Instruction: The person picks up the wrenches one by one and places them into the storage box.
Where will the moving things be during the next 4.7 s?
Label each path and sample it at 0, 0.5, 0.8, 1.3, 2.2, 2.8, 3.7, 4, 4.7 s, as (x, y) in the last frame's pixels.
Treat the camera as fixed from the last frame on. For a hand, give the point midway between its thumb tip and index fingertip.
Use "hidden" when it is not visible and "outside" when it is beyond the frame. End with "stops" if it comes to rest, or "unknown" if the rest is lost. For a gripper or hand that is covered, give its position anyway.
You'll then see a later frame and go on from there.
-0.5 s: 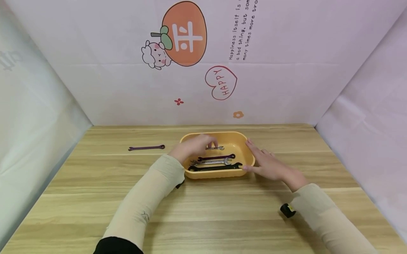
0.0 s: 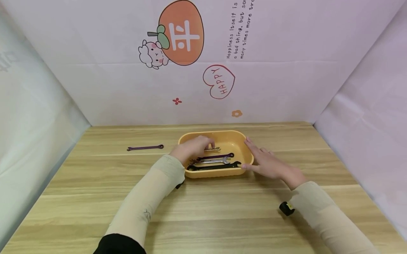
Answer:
left hand: (214, 151) (213, 152) (213, 152) (211, 153) (210, 154) (213, 153) (210, 145) (205, 141) (184, 139)

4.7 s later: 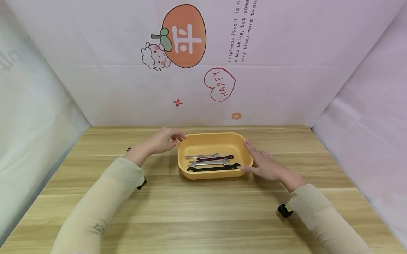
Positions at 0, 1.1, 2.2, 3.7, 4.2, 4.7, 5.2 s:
left hand: (184, 140) (157, 147) (150, 149) (154, 150) stops

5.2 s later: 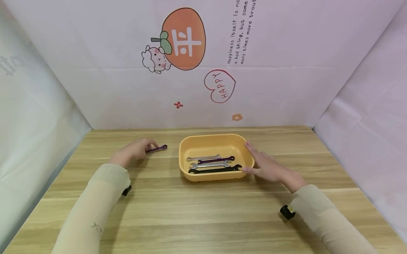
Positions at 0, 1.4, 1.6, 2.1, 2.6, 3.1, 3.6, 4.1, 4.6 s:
small purple wrench: (150, 151) (157, 142) (159, 141) (163, 141) (169, 142) (177, 142) (183, 142) (190, 141) (198, 139)
left hand: (156, 151) (161, 143) (163, 142) (167, 142) (174, 143) (181, 144) (188, 143) (193, 142) (201, 140)

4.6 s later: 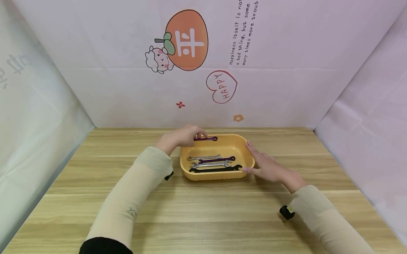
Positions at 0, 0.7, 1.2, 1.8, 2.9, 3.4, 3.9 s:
small purple wrench: (199, 139) (208, 143) (212, 147) (211, 149) (211, 152) stops
left hand: (203, 140) (212, 144) (215, 148) (219, 150) stops

